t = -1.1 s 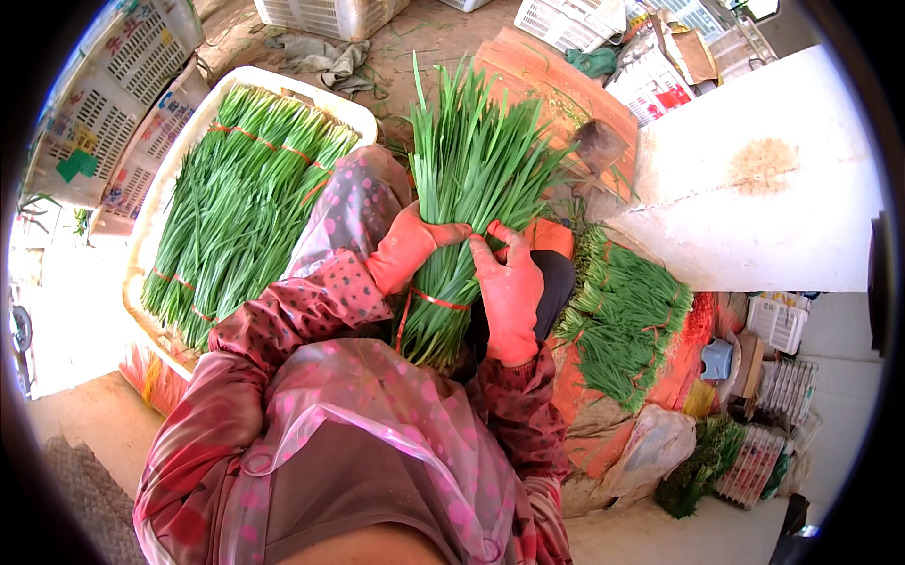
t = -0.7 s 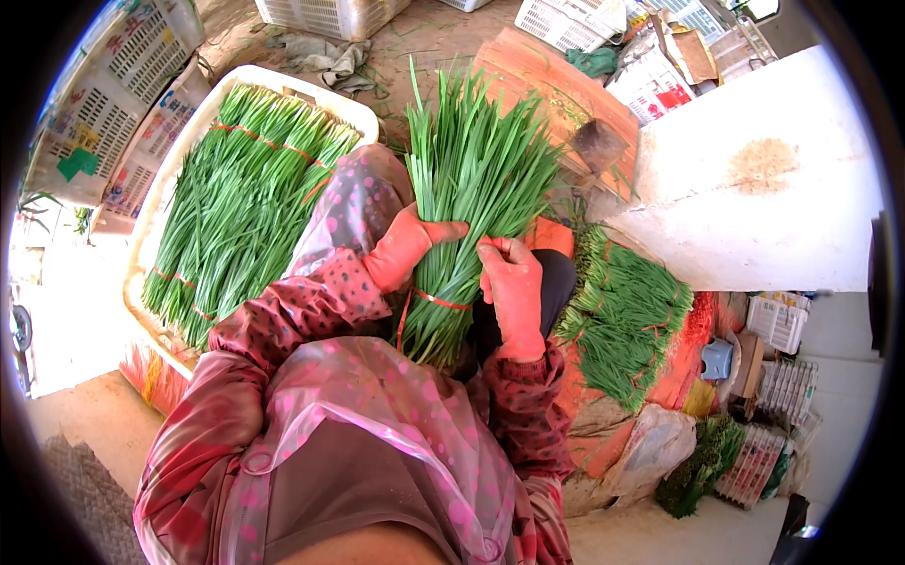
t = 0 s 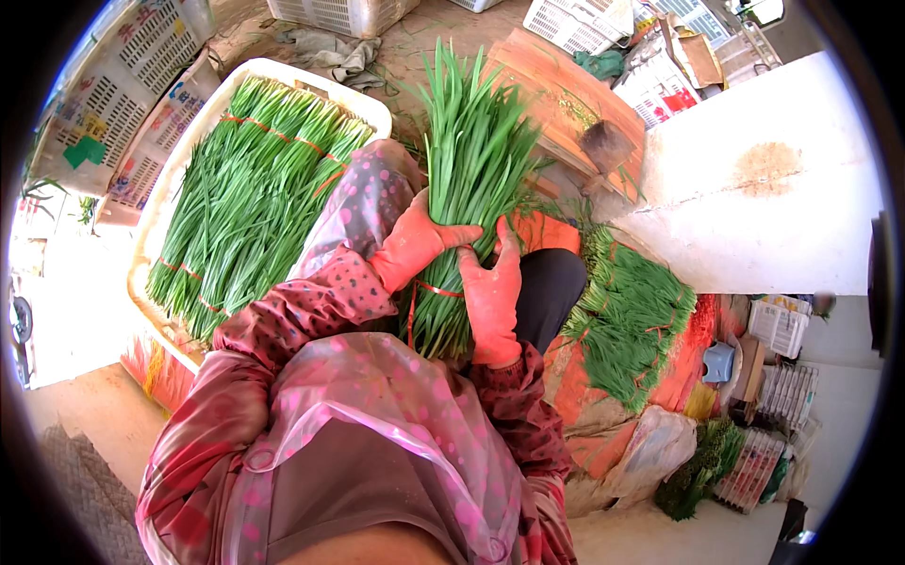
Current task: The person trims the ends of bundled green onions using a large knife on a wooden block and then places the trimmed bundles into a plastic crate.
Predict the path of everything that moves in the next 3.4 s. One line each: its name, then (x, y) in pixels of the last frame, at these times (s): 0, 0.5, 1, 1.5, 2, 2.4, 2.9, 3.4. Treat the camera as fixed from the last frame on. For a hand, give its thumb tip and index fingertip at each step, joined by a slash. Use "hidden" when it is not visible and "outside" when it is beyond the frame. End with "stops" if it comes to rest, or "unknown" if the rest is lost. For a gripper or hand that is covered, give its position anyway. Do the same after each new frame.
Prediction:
bundle of green onions tied with red band: (461, 209) (448, 209) (455, 211) (456, 210) (445, 201) (480, 203) (482, 211) (466, 219)
left hand: (474, 227)/(464, 193) (460, 224)/(452, 197) (461, 229)/(455, 203) (466, 230)/(460, 201) (453, 207)/(450, 186) (460, 195)/(478, 192) (469, 207)/(471, 180) (445, 213)/(458, 189)
right hand: (465, 247)/(505, 220) (500, 249)/(525, 226) (463, 244)/(480, 238) (470, 248)/(479, 249) (455, 324)/(458, 325) (515, 243)/(517, 223) (489, 229)/(503, 211) (515, 219)/(529, 200)

